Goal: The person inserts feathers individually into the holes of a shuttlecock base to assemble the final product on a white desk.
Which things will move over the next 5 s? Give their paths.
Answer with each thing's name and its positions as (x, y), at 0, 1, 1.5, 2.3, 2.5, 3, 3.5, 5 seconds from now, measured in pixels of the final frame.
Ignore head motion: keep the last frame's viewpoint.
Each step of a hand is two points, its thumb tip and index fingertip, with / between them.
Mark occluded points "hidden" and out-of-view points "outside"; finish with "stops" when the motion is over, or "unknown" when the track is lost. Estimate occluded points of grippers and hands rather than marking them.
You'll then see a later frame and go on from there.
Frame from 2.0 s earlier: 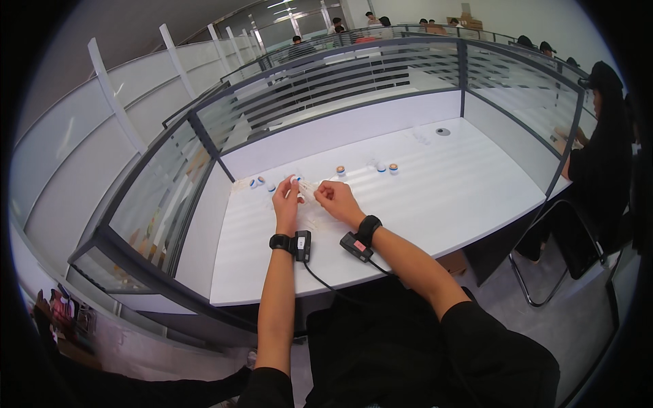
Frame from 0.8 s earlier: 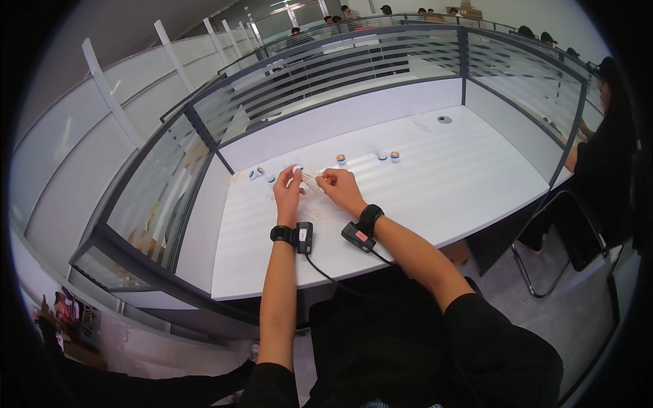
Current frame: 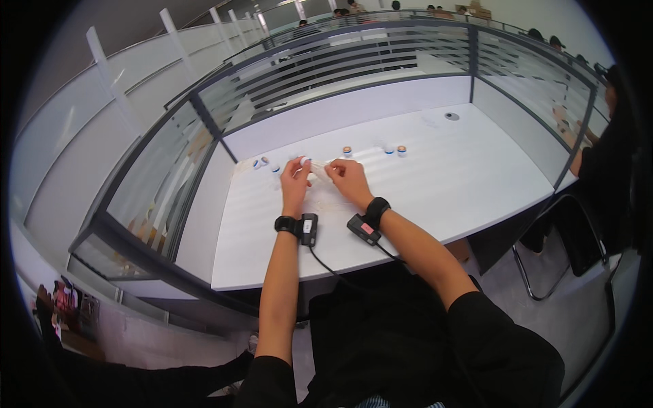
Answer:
white feathered shuttlecock: (318, 169) (329, 162) (334, 163) (333, 156) (327, 159) (321, 170) (317, 170) (344, 153)
left hand: (316, 158)/(314, 156) (302, 162)/(305, 158) (293, 179)/(280, 171) (313, 160)/(314, 159) (320, 160)/(323, 162) (343, 175)/(338, 160) (341, 173)/(329, 156) (317, 165)/(316, 159)
right hand: (335, 163)/(336, 167) (331, 171)/(331, 158) (339, 171)/(337, 157) (327, 168)/(337, 170) (323, 172)/(332, 171) (333, 180)/(323, 167) (327, 182)/(326, 166) (329, 167)/(328, 156)

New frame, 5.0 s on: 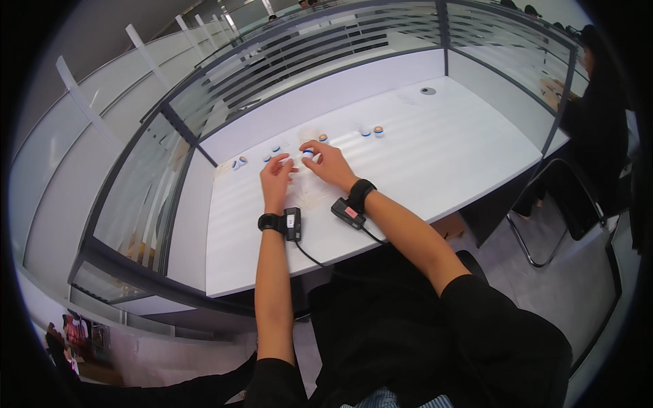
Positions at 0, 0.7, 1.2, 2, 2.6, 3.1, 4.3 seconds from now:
white feathered shuttlecock: (308, 146) (414, 90) stops
blue-banded cork shuttlecock base: (323, 139) (323, 139) (323, 139) (323, 139) (311, 146) (288, 174) (298, 159)
white plastic feather holder: hidden hidden hidden (260, 171) (271, 164) (279, 165) (291, 163)
left hand: (288, 162)/(286, 156) (291, 162)/(290, 159) (282, 163)/(275, 157) (266, 164)/(261, 166) (272, 157)/(278, 157) (279, 161)/(278, 155) (294, 161)/(291, 159)
right hand: (299, 162)/(297, 151) (343, 126)/(350, 109) (325, 142)/(329, 125) (314, 158)/(313, 141) (305, 158)/(305, 155) (296, 176)/(292, 174) (304, 163)/(297, 152)

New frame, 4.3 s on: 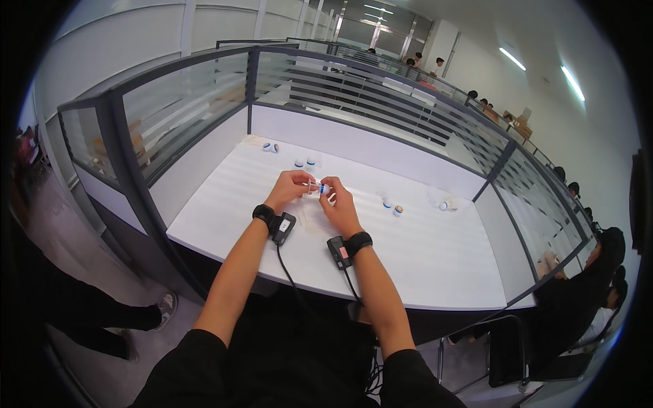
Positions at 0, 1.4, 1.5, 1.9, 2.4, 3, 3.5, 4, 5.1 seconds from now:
blue-banded cork shuttlecock base: (324, 190) (328, 197) (328, 200) (325, 200) (325, 202) (332, 198) (325, 192) (343, 195) (346, 190)
white plastic feather holder: (313, 188) (326, 188) (326, 190) (325, 190) (326, 192) hidden hidden (333, 193) (339, 182)
left hand: (317, 188)/(316, 185) (324, 186)/(324, 187) (324, 188)/(324, 188) (324, 189)/(325, 189) (325, 191)/(325, 189) (327, 192)/(328, 192) (323, 184)/(321, 184) (327, 179)/(327, 193) (312, 196)/(310, 192)
right hand: (323, 196)/(325, 184) (316, 198)/(330, 197) (315, 199)/(331, 198) (314, 204)/(330, 200) (316, 205)/(330, 202) (319, 201)/(332, 202) (324, 184)/(325, 197) (352, 177)/(341, 198) (352, 175)/(341, 186)

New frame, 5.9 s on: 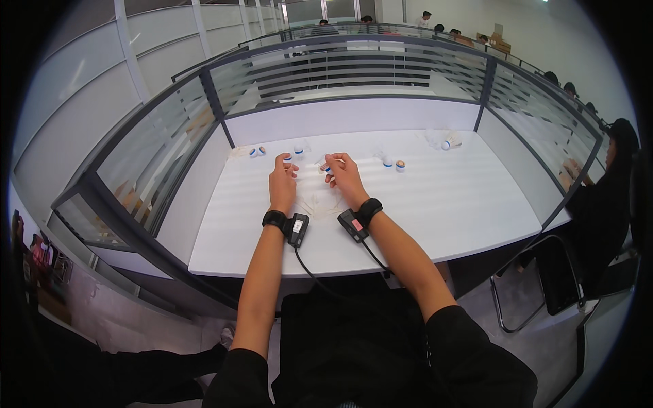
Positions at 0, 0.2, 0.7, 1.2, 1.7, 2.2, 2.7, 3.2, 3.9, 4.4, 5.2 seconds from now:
blue-banded cork shuttlecock base: (329, 168) (327, 168) (330, 164) (326, 164) (321, 168) (320, 167) (322, 166) (317, 172) stops
left hand: (292, 169)/(292, 155) (296, 163)/(294, 148) (305, 159)/(302, 153) (307, 161)/(305, 157) (308, 161)/(305, 159) (306, 158)/(303, 157) (309, 161)/(305, 156) (306, 158)/(296, 148) (309, 158)/(302, 142) (308, 160)/(303, 143) (304, 156)/(298, 142)
right hand: (328, 156)/(328, 160) (326, 162)/(328, 154) (327, 168)/(324, 153) (324, 167)/(320, 156) (323, 165)/(318, 162) (323, 161)/(319, 160) (326, 160)/(320, 160) (318, 167)/(315, 168) stops

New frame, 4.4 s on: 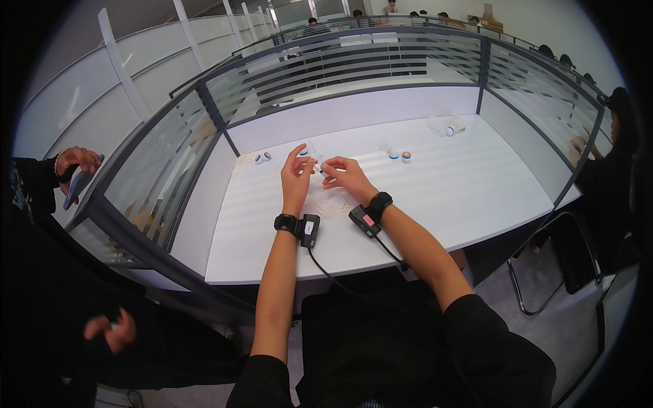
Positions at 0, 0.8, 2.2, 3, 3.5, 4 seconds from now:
left hand: (313, 161)/(306, 145) (308, 158)/(300, 144) (317, 163)/(315, 153) (313, 160)/(317, 153) (326, 166)/(325, 163) (320, 161)/(321, 159)

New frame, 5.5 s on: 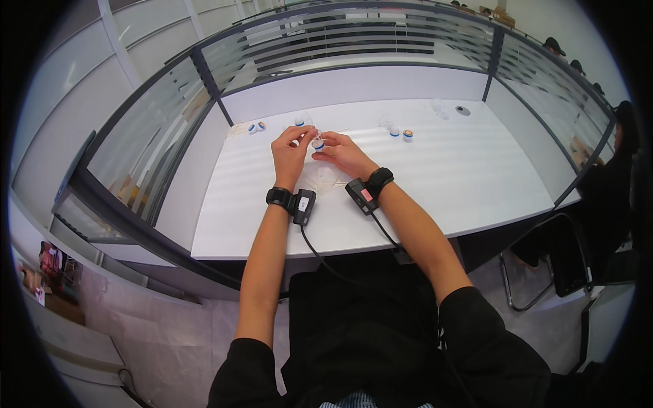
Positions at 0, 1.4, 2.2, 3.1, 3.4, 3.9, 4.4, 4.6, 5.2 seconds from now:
blue-banded cork shuttlecock base: (318, 146) (317, 147) (319, 147) (339, 125) (329, 135) (327, 138) (324, 141) stops
white plastic feather holder: (317, 137) (317, 138) (318, 139) (333, 118) (321, 128) (317, 134) (315, 137) stops
left hand: (315, 132)/(314, 129) (314, 134)/(312, 132) (314, 135)/(312, 135) (292, 143)/(293, 142) (300, 137)/(294, 129) (307, 140)/(305, 128) (303, 137)/(302, 133) stops
right hand: (322, 148)/(313, 139) (321, 151)/(311, 140) (322, 151)/(312, 141) (338, 128)/(341, 128) (328, 136)/(331, 133) (326, 140)/(329, 137) (326, 142)/(327, 140) stops

